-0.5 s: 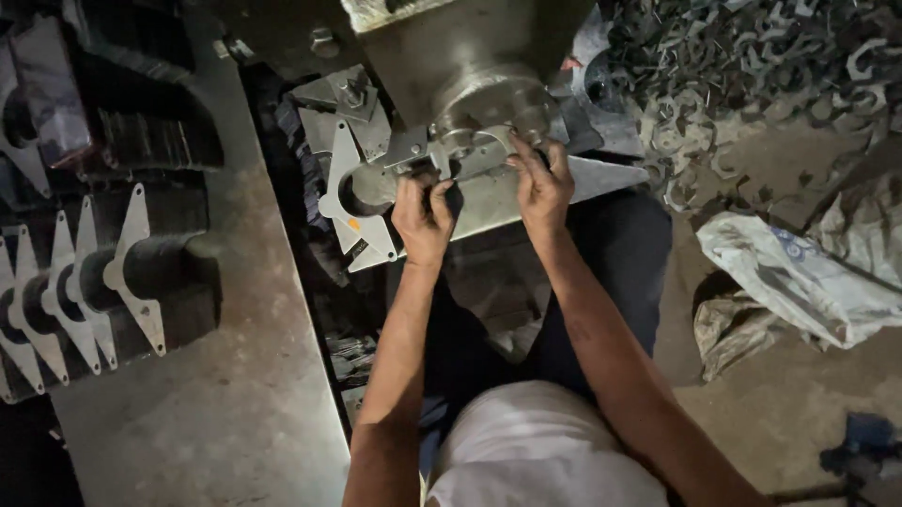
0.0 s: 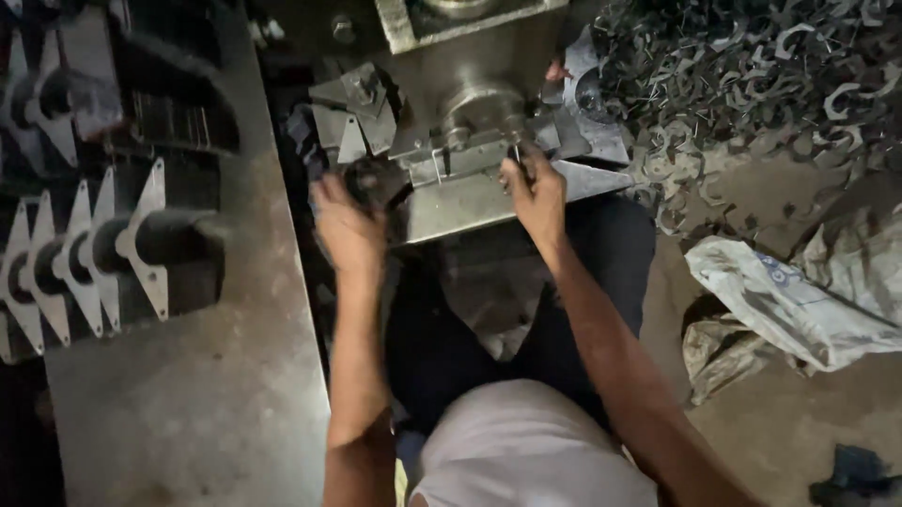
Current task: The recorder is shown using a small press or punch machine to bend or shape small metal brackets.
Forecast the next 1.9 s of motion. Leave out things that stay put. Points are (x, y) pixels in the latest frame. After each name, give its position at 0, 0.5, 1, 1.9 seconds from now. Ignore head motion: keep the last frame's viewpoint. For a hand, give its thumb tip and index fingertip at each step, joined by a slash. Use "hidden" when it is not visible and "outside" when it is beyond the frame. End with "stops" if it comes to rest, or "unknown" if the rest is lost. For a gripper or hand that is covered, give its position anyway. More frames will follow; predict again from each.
flat metal bracket with orange mark: (352, 190) (356, 204) (443, 171) (468, 158)
left hand: (374, 191)/(339, 176) (357, 182)/(342, 185) (433, 160)/(435, 183) (467, 194)/(456, 164)
right hand: (504, 164)/(513, 145) (679, 139)/(655, 134) (476, 191)/(466, 201) (531, 177)/(504, 195)

